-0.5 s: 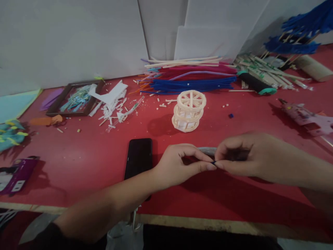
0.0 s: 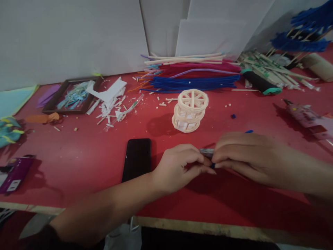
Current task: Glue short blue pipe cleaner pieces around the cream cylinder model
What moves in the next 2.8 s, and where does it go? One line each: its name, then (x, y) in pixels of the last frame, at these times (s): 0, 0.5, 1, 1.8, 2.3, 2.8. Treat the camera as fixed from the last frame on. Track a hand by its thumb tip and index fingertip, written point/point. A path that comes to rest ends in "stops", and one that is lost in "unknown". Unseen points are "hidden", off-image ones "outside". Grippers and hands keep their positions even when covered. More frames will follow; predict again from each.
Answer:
long folded blue pipe cleaner: (229, 149) (230, 144) (222, 152) (225, 159) (224, 158) (221, 157)
left hand: (214, 171)/(208, 171) (209, 154)/(202, 160) (208, 154)/(203, 159) (221, 174)/(212, 170) (216, 169)/(212, 169) (213, 162)/(209, 169)
right hand: (219, 158)/(214, 167) (221, 153)/(208, 157) (215, 152)/(211, 157) (219, 163)/(215, 168) (218, 161)/(216, 168) (219, 158)/(213, 161)

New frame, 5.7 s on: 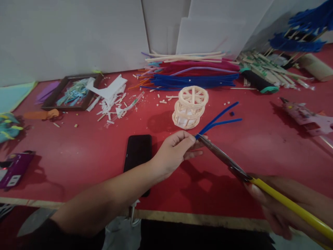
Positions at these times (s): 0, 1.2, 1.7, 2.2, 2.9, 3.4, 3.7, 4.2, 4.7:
red and yellow handled scissors: (249, 178) hidden (251, 176) (241, 175) (227, 174) stops
pink glue gun: (309, 118) (309, 118) (309, 118) (309, 118) (309, 118) (309, 118) (309, 118) outside hidden
long folded blue pipe cleaner: (217, 122) (215, 128) (214, 129) (214, 129) (209, 132) (257, 118) (253, 117) stops
short blue pipe cleaner piece: hidden hidden (195, 140) (191, 127) (198, 134) (204, 145) (201, 145) stops
left hand: (201, 136)/(191, 144) (195, 139)/(193, 144) (192, 138)/(191, 143) (189, 130)/(189, 138) (199, 134)/(195, 141) (196, 144)/(196, 148) (183, 122)/(177, 118) (196, 124)/(178, 105) (205, 128)/(186, 109)

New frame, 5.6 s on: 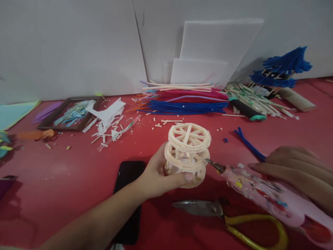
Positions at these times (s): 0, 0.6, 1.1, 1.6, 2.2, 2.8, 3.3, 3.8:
cream cylinder model: (187, 153) (188, 153) (183, 144) (179, 146) stops
pink glue gun: (271, 197) (273, 198) hidden hidden (268, 210) (268, 210) (268, 209) (284, 210)
left hand: (196, 182)/(186, 150) (196, 180)/(188, 151) (191, 165)/(173, 138) (191, 176)/(186, 169) (194, 173)/(192, 177) (191, 173)/(190, 169) (188, 176)/(199, 171) (175, 165)/(179, 168)
right hand: (295, 220)/(249, 170) (288, 214)/(250, 168) unknown

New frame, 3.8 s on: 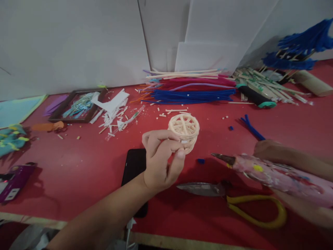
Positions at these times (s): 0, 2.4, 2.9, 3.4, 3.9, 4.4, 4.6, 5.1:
pink glue gun: (284, 178) hidden (295, 176) (299, 179) (298, 179) (296, 137) (293, 117) (286, 114)
left hand: (179, 148)/(183, 152) (223, 157)/(235, 152) (221, 154)/(222, 160) (224, 159)/(249, 154) (212, 148)/(214, 158) (134, 105)/(136, 133) (124, 105)/(129, 112) (112, 104)/(118, 100)

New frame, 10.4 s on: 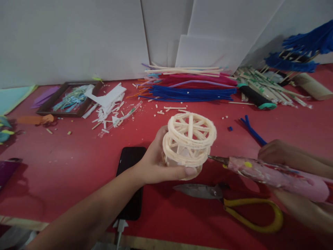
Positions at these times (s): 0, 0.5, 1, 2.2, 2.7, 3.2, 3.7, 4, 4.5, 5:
cream cylinder model: (189, 143) (166, 126) (164, 120) (188, 135) (188, 135) (192, 139) (195, 141) (198, 143) stops
pink glue gun: (291, 164) (303, 155) (312, 146) stops
short blue pipe cleaner piece: (230, 128) (230, 128) (230, 128) hidden hidden hidden (218, 154) (217, 155) (216, 156) (215, 158)
left hand: (196, 179)/(189, 137) (173, 137)/(162, 111) (174, 131)/(162, 110) (193, 164)/(184, 129) (193, 164)/(183, 131) (195, 170)/(187, 128) (195, 172)/(188, 128) (198, 173)/(190, 131) (198, 173)/(190, 132) (201, 176)/(197, 136)

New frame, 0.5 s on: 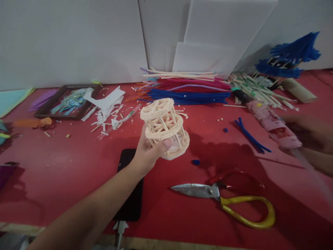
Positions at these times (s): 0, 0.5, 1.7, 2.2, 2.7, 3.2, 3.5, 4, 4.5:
cream cylinder model: (165, 128) (163, 123) (186, 137) (186, 136) (190, 140) (193, 142) (195, 144) stops
pink glue gun: (288, 153) (297, 146) stops
short blue pipe cleaner piece: (225, 131) (225, 131) hidden hidden hidden (214, 154) (214, 155) (213, 156) (212, 158)
left hand: (171, 139)/(161, 114) (172, 133)/(161, 113) (191, 164)/(182, 131) (191, 164)/(181, 133) (193, 170)/(185, 130) (193, 172)/(186, 130) (196, 173)/(188, 133) (196, 173)/(188, 134) (198, 176)/(194, 137)

